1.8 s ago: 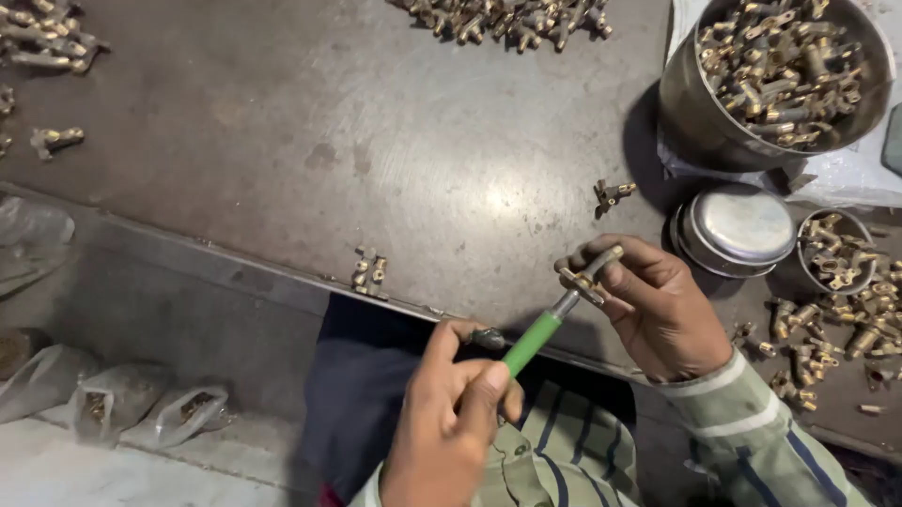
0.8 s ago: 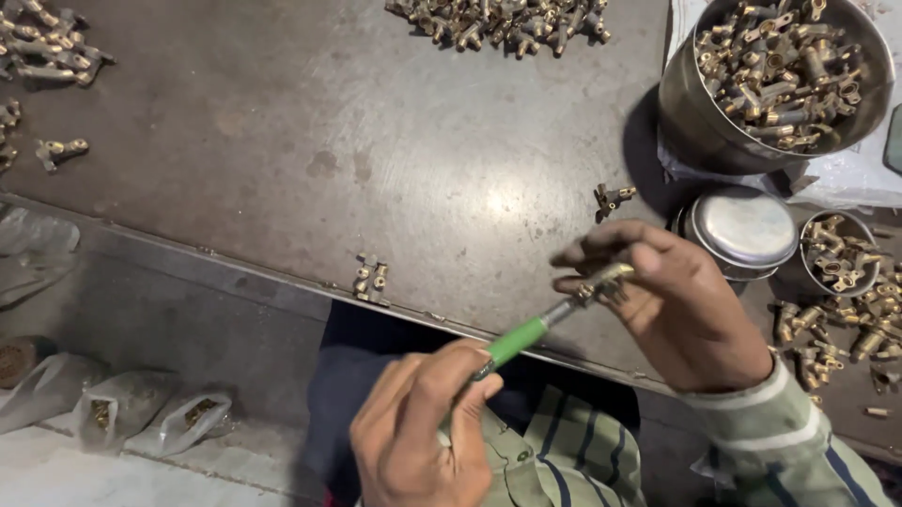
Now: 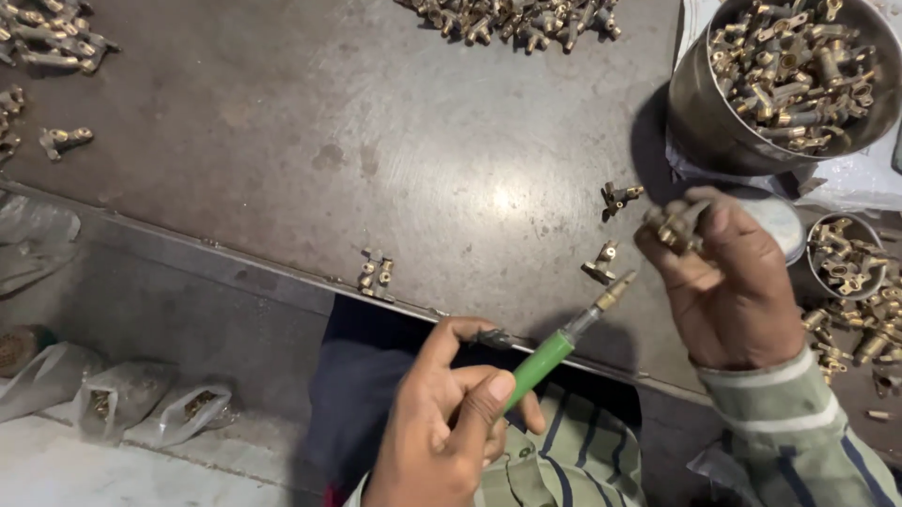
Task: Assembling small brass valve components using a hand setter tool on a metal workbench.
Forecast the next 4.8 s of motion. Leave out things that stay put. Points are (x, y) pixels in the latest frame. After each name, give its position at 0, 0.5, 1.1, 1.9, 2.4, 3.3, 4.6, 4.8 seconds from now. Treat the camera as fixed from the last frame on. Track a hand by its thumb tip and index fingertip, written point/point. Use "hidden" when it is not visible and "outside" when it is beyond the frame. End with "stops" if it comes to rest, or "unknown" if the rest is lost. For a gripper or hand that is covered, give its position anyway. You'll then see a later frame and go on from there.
green-handled setter tool: (541, 363) (516, 347) (493, 345) (502, 347) (478, 348) (376, 403) (411, 414) (423, 377)
brass valve body: (676, 225) (625, 268) (579, 289) (575, 302) hidden hidden hidden hidden
brass valve body: (385, 277) (385, 277) (385, 277) (385, 277) (385, 277) (361, 298) (455, 360) (462, 332)
small tapered brass plug: (616, 290) (588, 294) hidden hidden hidden hidden hidden hidden
left hand: (505, 374)/(503, 331) (503, 366)/(483, 342) (471, 367)/(463, 337) (450, 370)/(463, 342) (478, 355)/(440, 312) (373, 417)/(334, 384) (413, 414)/(374, 388) (426, 386)/(393, 350)
right hand: (726, 217)/(691, 196) (648, 273)/(645, 234) (600, 293)/(582, 276) (590, 304)/(573, 298) (837, 144)/(842, 118) (387, 290)/(394, 268) (548, 301)/(535, 300) (533, 277)/(518, 258)

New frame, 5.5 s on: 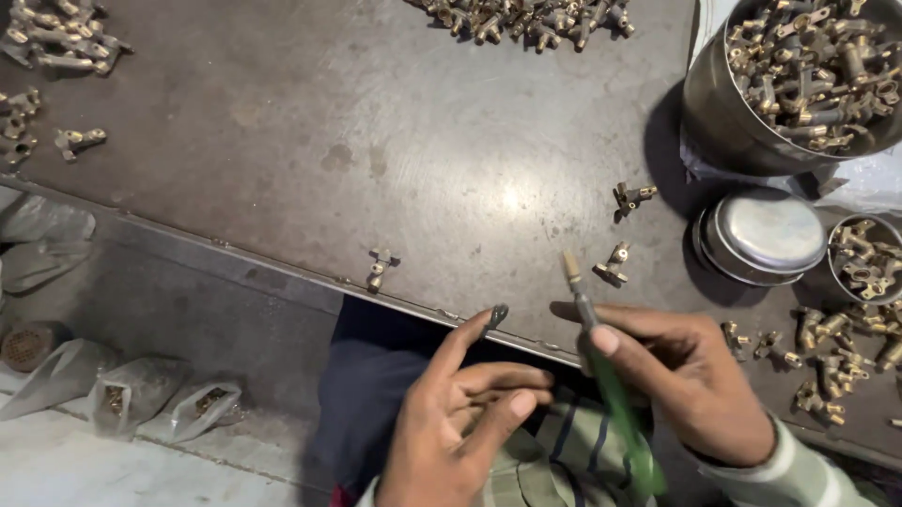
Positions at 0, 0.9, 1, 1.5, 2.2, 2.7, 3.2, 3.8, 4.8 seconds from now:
green-handled setter tool: (613, 392) (647, 428) (645, 427) (616, 388) (539, 336) (529, 335) (533, 352) (533, 342) (514, 368)
brass valve body: hidden (683, 389) (682, 387) (648, 348) (641, 275) (609, 284) (617, 289) (615, 279) (624, 306)
small tapered brass plug: (571, 265) (559, 330) (552, 325) (551, 253) (621, 285) hidden hidden hidden hidden
left hand: (521, 387)/(484, 308) (468, 384)/(550, 311) (477, 379)/(555, 322) (541, 393)/(486, 291) (503, 372)/(514, 348) (482, 362)/(482, 333) (495, 372)/(484, 329) (523, 348)/(508, 313) (495, 381)/(487, 335)
right hand: (599, 342)/(571, 317) (611, 387)/(584, 347) (611, 381)/(580, 346) (598, 330)/(568, 309) (676, 252)/(641, 246) (642, 269)/(614, 255) (637, 288)/(621, 269) (634, 278)/(617, 261) (647, 309)/(618, 283)

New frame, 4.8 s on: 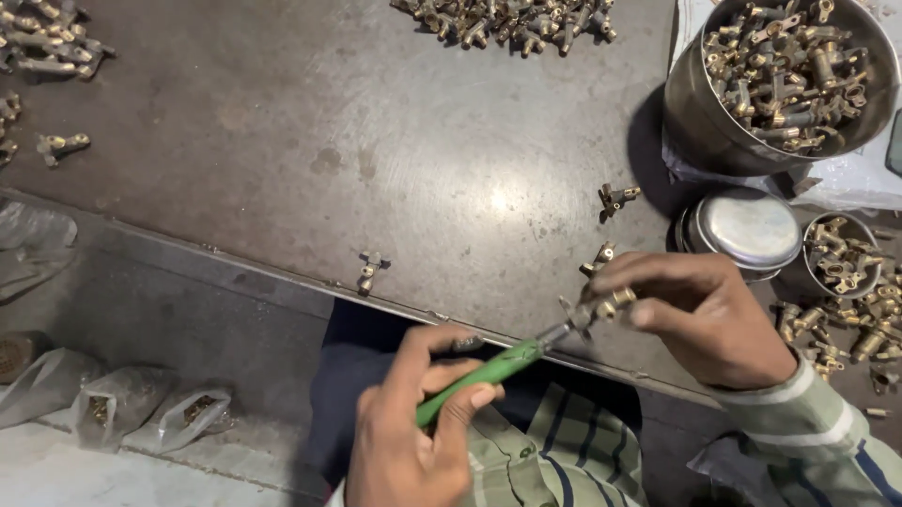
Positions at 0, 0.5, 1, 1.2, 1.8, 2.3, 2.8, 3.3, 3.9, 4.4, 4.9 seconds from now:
green-handled setter tool: (496, 370) (507, 349) (497, 370) (514, 370) (505, 355) (491, 351) (464, 368) (375, 400) (489, 336) (410, 401) (480, 353)
brass valve body: (598, 308) (580, 301) (586, 308) (656, 245) (596, 298) (636, 263) hidden hidden hidden hidden hidden
brass valve body: (369, 272) (369, 272) (369, 272) (369, 272) (369, 272) (369, 272) (369, 272) (358, 266) (560, 291) (476, 335) (557, 272)
left hand: (478, 384)/(468, 338) (465, 383)/(473, 337) (482, 382)/(468, 331) (475, 382)/(467, 326) (481, 385)/(467, 345) (481, 365)/(446, 309) (452, 383)/(422, 328) (366, 413)/(328, 376) (466, 366)/(462, 313) (411, 407)/(367, 384) (460, 368)/(441, 327)
right hand: (625, 310)/(599, 285) (601, 306)/(578, 267) (602, 315)/(587, 294) (673, 266)/(647, 246) (649, 276)/(600, 280) (660, 264)/(641, 248) (574, 220)/(565, 202) (374, 277)/(387, 246) (570, 303)/(547, 268) (544, 315)/(518, 278) (581, 243)/(555, 228)

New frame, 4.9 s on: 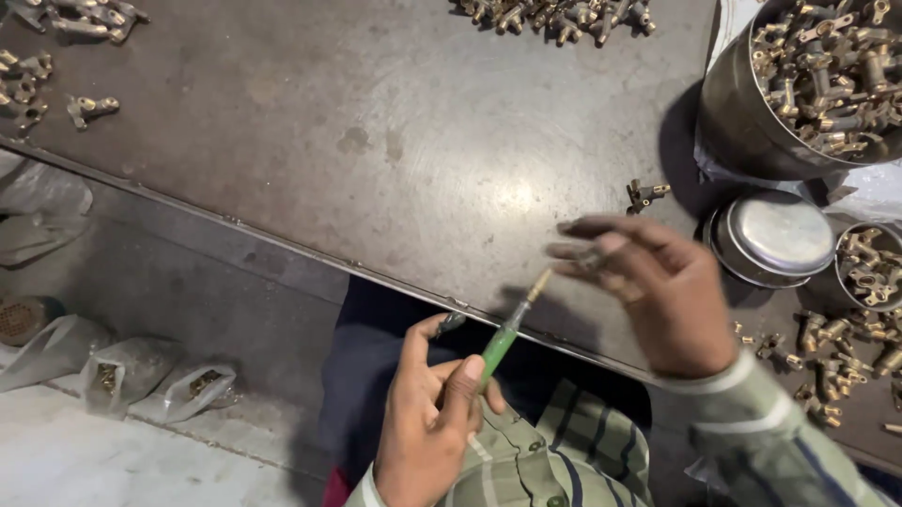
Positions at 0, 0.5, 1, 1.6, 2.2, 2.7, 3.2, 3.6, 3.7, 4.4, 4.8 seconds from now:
green-handled setter tool: (498, 346) (646, 376) (665, 423) (662, 412) (538, 312) (497, 315) (450, 311) (507, 306) (524, 300) (534, 325) (537, 330)
brass valve body: (598, 262) (642, 309) (688, 358) (658, 321) (626, 282) (700, 248) hidden hidden hidden (652, 269) (639, 262)
small tapered brass plug: (538, 284) (574, 259) (563, 317) (567, 297) (605, 206) (561, 224) (562, 226) (629, 217) (629, 223) (640, 239) (622, 244)
left hand: (478, 360)/(458, 318) (531, 376)/(500, 292) (484, 320)/(557, 274) (504, 369)/(562, 295) (538, 352)/(485, 290) (455, 335)/(426, 301) (417, 329)/(391, 305) (469, 326)/(441, 296) (485, 321)/(456, 293) (505, 352)/(473, 304) (508, 358)/(487, 307)
right hand: (610, 239)/(582, 224) (625, 326)/(597, 303) (620, 371)/(587, 332) (632, 359)/(595, 322) (578, 282)/(563, 263) (733, 230)/(691, 217) (582, 236)/(561, 218) (639, 231)/(616, 245) (642, 237)/(611, 248) (646, 257)/(619, 254) (650, 251)/(595, 238)

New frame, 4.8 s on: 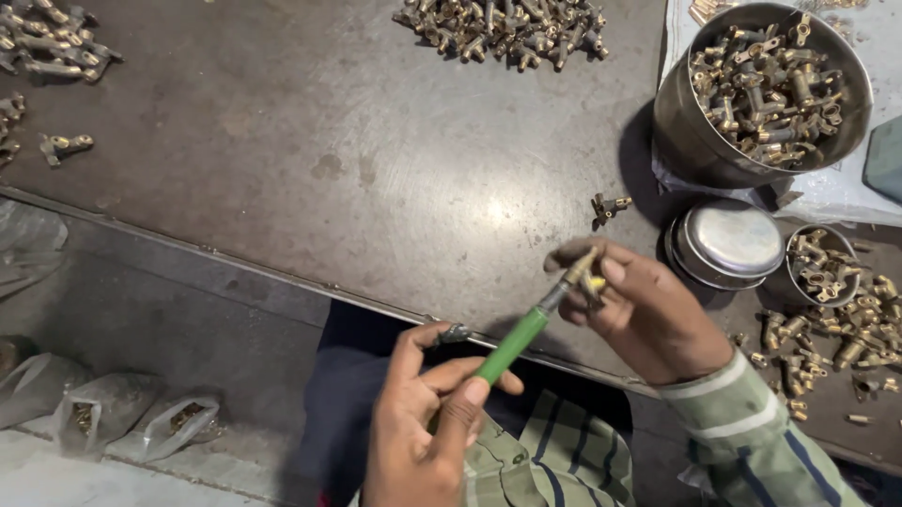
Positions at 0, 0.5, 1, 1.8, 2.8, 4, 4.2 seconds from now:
green-handled setter tool: (507, 351) (510, 334) (495, 343) (488, 358) (509, 360) (497, 363) (502, 376)
brass valve body: (589, 286) (591, 263) (570, 288) (588, 297) (612, 270) (590, 301) (607, 323)
small tapered brass plug: (582, 263) (574, 281) hidden hidden (585, 290) hidden hidden
left hand: (480, 381)/(458, 330) (465, 372)/(468, 342) (457, 370)/(450, 336) (459, 378)/(443, 338) (490, 375)/(474, 336) (484, 373)/(459, 317) (484, 387)/(458, 329)
right hand: (610, 267)/(560, 256) (627, 245)/(594, 247) (609, 278)/(586, 264) (627, 273)/(588, 255) (641, 264)/(623, 258) (627, 305)/(593, 284) (656, 318)/(610, 315)

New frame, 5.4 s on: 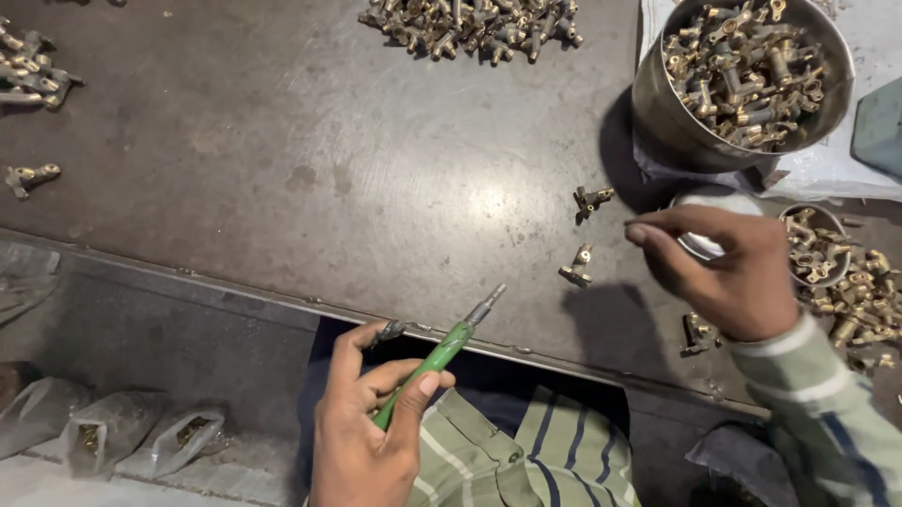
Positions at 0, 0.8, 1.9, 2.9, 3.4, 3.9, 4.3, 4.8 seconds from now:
green-handled setter tool: (440, 358) (460, 349) (475, 349) (490, 347) (486, 358) (491, 357) (494, 363) (484, 353)
brass valve body: (591, 201) (590, 206) (591, 203) (554, 306) (558, 299) (566, 293) (636, 243) (604, 287)
small tapered brass plug: hidden hidden (535, 279) hidden hidden hidden (561, 293) (525, 265)
left hand: (432, 364)/(392, 320) (449, 366)/(416, 320) (460, 365)/(436, 324) (459, 377)/(459, 348) (474, 376)/(448, 349) (479, 360)/(460, 332) (475, 373)/(449, 333) (457, 361)/(452, 331)
right hand: (644, 233)/(643, 220) (604, 214)/(598, 204) (618, 209)/(599, 186) (575, 287)/(556, 301) (590, 294)/(562, 275) (588, 292)/(569, 281) (676, 230)/(644, 221) (618, 281)/(573, 273)

